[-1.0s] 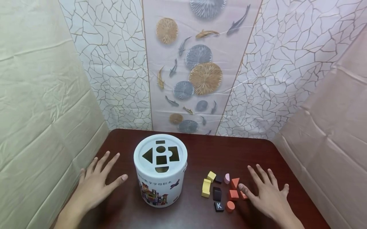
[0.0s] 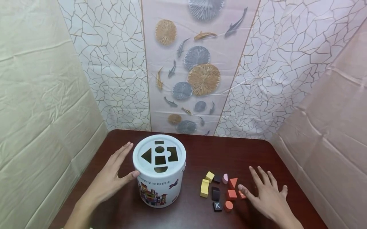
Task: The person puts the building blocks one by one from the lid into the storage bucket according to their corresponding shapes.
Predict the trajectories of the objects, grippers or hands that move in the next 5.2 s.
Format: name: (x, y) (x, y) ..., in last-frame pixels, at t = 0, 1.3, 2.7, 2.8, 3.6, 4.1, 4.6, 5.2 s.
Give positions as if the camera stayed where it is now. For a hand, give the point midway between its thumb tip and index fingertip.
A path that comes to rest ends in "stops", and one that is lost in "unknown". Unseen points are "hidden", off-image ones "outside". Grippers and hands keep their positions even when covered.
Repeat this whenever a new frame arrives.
red square tile with white marking: (242, 195) (242, 195) (242, 195) (242, 195) (245, 193) (245, 183) (241, 174) (233, 166)
left hand: (140, 158) (148, 157) stops
right hand: (247, 175) (246, 177) (242, 189) (240, 191) (244, 193) (246, 183) (242, 174) (235, 166)

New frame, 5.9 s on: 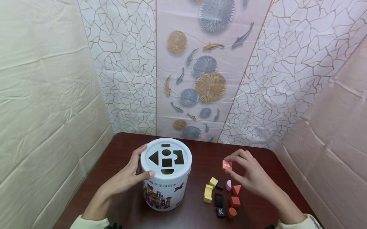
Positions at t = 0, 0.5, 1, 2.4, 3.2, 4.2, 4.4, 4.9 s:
red square tile with white marking: (227, 165) (201, 159) (185, 156) (167, 159) (166, 161) hidden hidden hidden
right hand: (228, 166) (203, 161) (187, 158) (169, 160) (169, 161) (225, 170) (230, 170) (239, 177)

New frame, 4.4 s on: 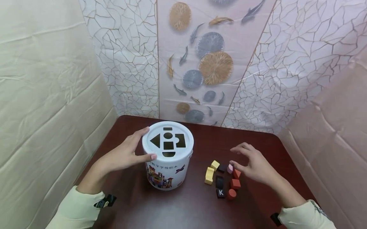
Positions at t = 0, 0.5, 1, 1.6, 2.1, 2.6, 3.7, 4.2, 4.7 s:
red triangular block: (237, 174) (237, 174) (237, 173) (239, 171) (240, 172) (241, 165) (225, 147) (217, 141) (206, 137)
right hand: (233, 156) (241, 163) (239, 168) (239, 171) (241, 170) (244, 164) (229, 147) (221, 142) (211, 137)

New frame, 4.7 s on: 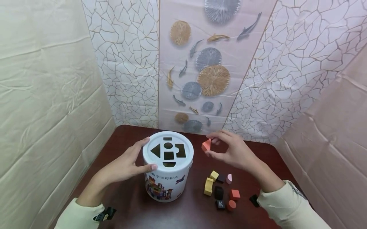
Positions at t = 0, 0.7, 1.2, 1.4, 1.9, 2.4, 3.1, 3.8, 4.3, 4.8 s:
red triangular block: (206, 145) (191, 140) (184, 140) (181, 140) (173, 141) (168, 142) (159, 146) (155, 149) (155, 151) hidden
right hand: (210, 146) (195, 142) (187, 141) (185, 141) (178, 141) (173, 141) (164, 146) (160, 149) (159, 148) (180, 145)

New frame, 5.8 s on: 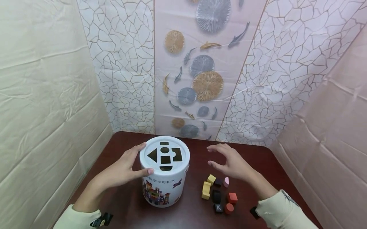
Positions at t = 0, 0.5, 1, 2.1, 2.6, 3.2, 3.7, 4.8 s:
red cube block: (232, 198) (232, 198) (232, 198) (233, 199) (233, 197) (232, 189) (230, 178) (221, 166)
right hand: (211, 156) (222, 164) (231, 178) (237, 197) (237, 197) (236, 188) (234, 177) (228, 165)

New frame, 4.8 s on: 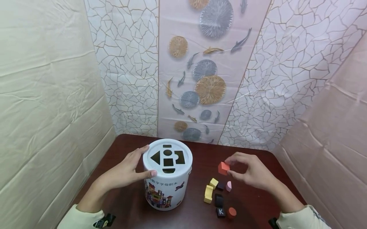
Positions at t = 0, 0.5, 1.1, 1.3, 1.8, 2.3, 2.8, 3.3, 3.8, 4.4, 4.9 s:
red cube block: (224, 168) (217, 161) (208, 157) (204, 155) (197, 152) (190, 152) (183, 154) (178, 154) (172, 155) (168, 157) (168, 159)
right hand: (230, 168) (223, 161) (214, 157) (210, 155) (203, 153) (197, 152) (190, 153) (184, 154) (178, 154) (175, 157) (174, 159)

